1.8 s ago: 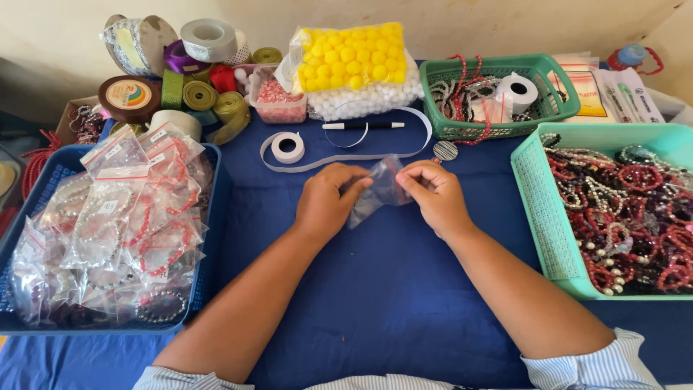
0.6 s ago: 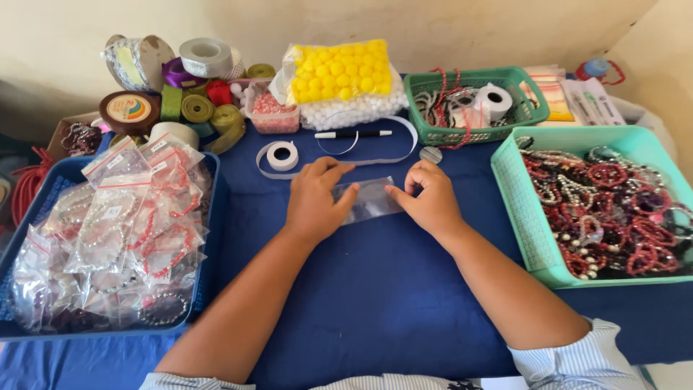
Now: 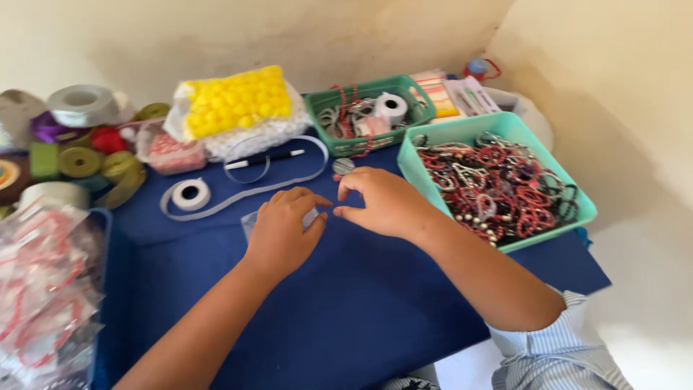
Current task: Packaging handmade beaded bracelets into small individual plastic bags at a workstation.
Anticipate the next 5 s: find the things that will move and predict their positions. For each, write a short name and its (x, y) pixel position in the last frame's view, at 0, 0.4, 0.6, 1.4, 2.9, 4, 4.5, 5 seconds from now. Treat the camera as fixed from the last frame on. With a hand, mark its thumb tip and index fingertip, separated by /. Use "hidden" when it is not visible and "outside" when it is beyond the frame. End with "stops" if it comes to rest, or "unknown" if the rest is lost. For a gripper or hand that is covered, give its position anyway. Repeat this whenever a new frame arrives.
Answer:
silver beaded bracelet: hidden hidden (444, 152) (456, 157) (387, 176) (286, 215) (286, 214) (286, 208)
left hand: (324, 217)/(328, 205) (405, 183)/(407, 175) (434, 163)/(435, 158) (452, 170)/(440, 163) (387, 157)/(378, 153) (288, 229)/(285, 221) (305, 242)/(290, 233) (291, 221)/(288, 215)
right hand: (337, 215)/(347, 202) (428, 170)/(434, 168) (452, 156)/(459, 153) (459, 168)/(452, 163) (390, 154)/(392, 148) (304, 213)/(297, 208) (308, 224)/(301, 219) (301, 220)/(303, 212)

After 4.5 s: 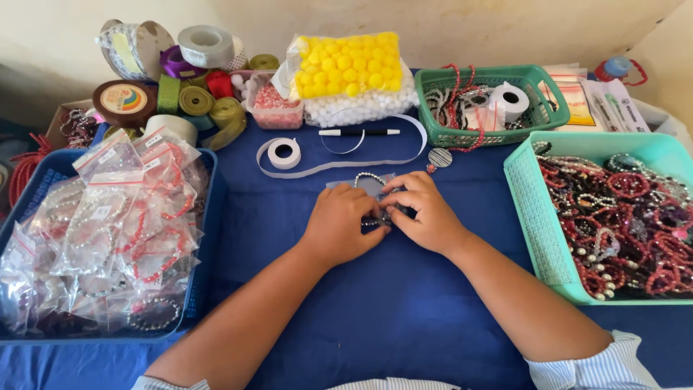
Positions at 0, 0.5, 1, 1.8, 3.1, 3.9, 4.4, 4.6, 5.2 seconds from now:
small clear zip bag: (364, 193) (364, 193) (364, 193) (364, 193) (364, 193) (393, 242) (364, 230) (363, 233) (369, 224)
silver beaded bracelet: (371, 198) (374, 192) (374, 191) (374, 190) (385, 197) (423, 185) (415, 195) (413, 197) (411, 200)
left hand: (386, 232)/(372, 219) (376, 208)/(375, 200) (376, 200)/(375, 194) (380, 209)/(378, 191) (387, 199)/(390, 183) (398, 249)/(383, 210) (384, 238)/(370, 198) (379, 238)/(369, 207) (373, 202)/(368, 184)
right hand: (391, 214)/(384, 207) (385, 208)/(388, 200) (389, 198)/(389, 195) (388, 198)/(384, 189) (396, 192)/(386, 169) (421, 168)/(418, 165) (407, 179)/(403, 176) (406, 184)/(402, 178) (407, 187)/(414, 176)

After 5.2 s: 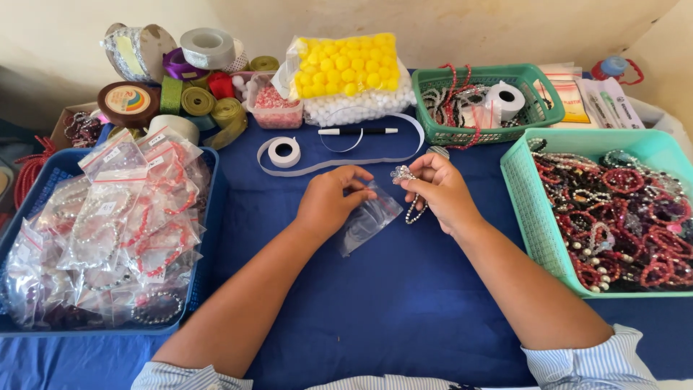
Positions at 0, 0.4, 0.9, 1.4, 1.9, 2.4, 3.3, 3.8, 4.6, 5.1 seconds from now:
small clear zip bag: (369, 218) (370, 215) (371, 213) (377, 221) (374, 217) (378, 215) (372, 208) (373, 203) (375, 188) (376, 180)
silver beaded bracelet: (410, 194) (407, 196) (405, 195) (395, 192) (382, 182) (380, 175) (381, 173) (379, 173) (378, 164) (377, 164)
left hand: (373, 196)/(368, 178) (374, 192)/(372, 175) (373, 190)/(376, 174) (381, 201)/(382, 173) (375, 188)/(372, 160) (377, 187)/(371, 166) (378, 179)/(377, 151) (370, 169)/(372, 147) (366, 160)/(366, 146) (363, 152)/(364, 144)
right hand: (406, 181)/(413, 170) (401, 184)/(399, 176) (398, 185)/(402, 180) (392, 195)/(386, 190) (404, 171)/(397, 162) (399, 160)/(391, 155) (396, 154)/(391, 145) (394, 160)/(390, 149) (401, 153)/(399, 148) (402, 151)/(403, 139)

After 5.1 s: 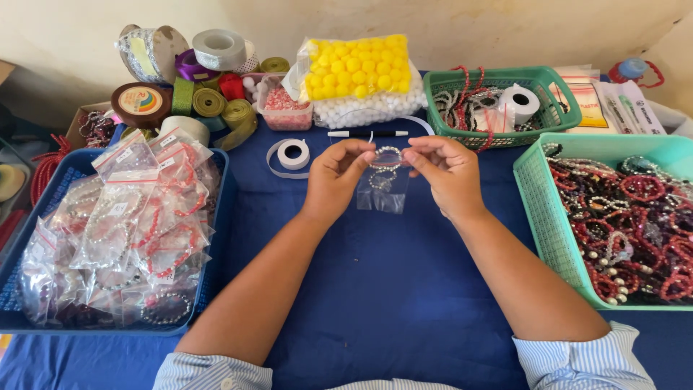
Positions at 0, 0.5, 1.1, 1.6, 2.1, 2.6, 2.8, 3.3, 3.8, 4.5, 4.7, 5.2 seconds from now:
small clear zip bag: (383, 184) (386, 190) (394, 183) (393, 173) (396, 200) (386, 196) (382, 201) (381, 202) (395, 203) (397, 203) (391, 198) (384, 201)
silver beaded bracelet: (384, 169) (386, 176) (393, 176) (392, 172) (395, 195) (384, 197) (380, 201) (379, 204) (394, 201) (396, 203) (391, 197) (384, 202)
left hand: (371, 157)/(372, 149) (371, 158)/(375, 153) (394, 196)/(395, 183) (397, 212)/(398, 184) (392, 177)/(396, 197) (380, 170)/(382, 169) (384, 172)/(385, 170) (385, 172)/(385, 172) (382, 172)/(382, 171) (383, 176)/(381, 177) (379, 169)/(377, 170) (384, 175)/(384, 174)
right hand: (410, 156)/(411, 143) (400, 163)/(399, 144) (407, 157)/(404, 153) (411, 154)/(408, 150) (405, 161)/(404, 162) (404, 163)/(403, 151) (399, 166)/(402, 150) (396, 170)/(403, 156) (395, 171)/(400, 145) (391, 175)/(400, 145) (396, 168)/(407, 137) (394, 169)/(406, 140)

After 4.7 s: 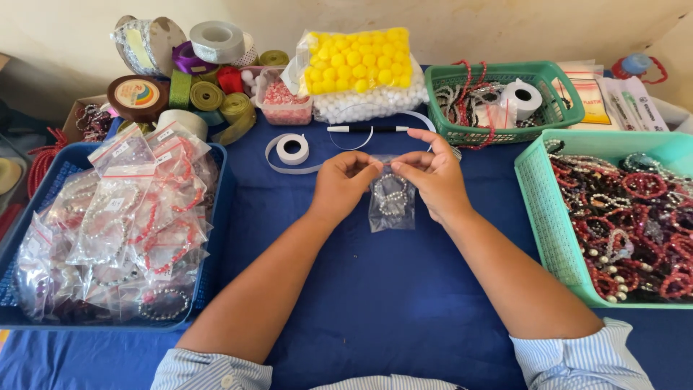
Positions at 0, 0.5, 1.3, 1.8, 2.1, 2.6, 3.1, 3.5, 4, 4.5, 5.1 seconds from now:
small clear zip bag: (392, 195) (385, 198) (378, 194) (377, 191) (367, 190) (351, 189) (352, 191) (363, 188) stops
silver beaded bracelet: (391, 194) (385, 199) (378, 195) (376, 191) (367, 191) (350, 189) (351, 190) (354, 188) stops
left hand: (379, 166)/(378, 166) (384, 172)/(385, 170) (380, 165)/(381, 164) (368, 155)/(380, 158) (358, 155)/(358, 152) (332, 159)/(329, 151) (337, 161)/(335, 146) (403, 169)/(403, 158) (480, 121)/(482, 116) (487, 117)/(497, 109) (487, 113)/(493, 105)
right hand: (397, 164)/(409, 133) (394, 166)/(407, 136) (401, 161)/(411, 138) (402, 158)/(411, 144) (393, 158)/(397, 149) (360, 156)/(362, 154) (366, 163)/(368, 146) (405, 169)/(414, 158) (512, 121)/(517, 118) (512, 118)/(513, 115) (509, 121)/(507, 112)

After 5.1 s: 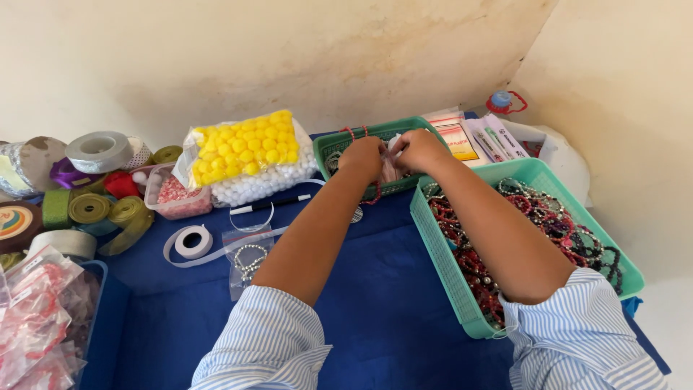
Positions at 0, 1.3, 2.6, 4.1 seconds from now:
small clear zip bag: (390, 167) (328, 221) (290, 253) (289, 271)
left hand: (379, 160)/(383, 152) (316, 222)/(310, 215) (264, 256)/(260, 252) (280, 260)/(278, 258)
right hand: (396, 165)/(394, 157) (332, 215)/(329, 209) (312, 242)/(307, 240) (295, 259)/(295, 256)

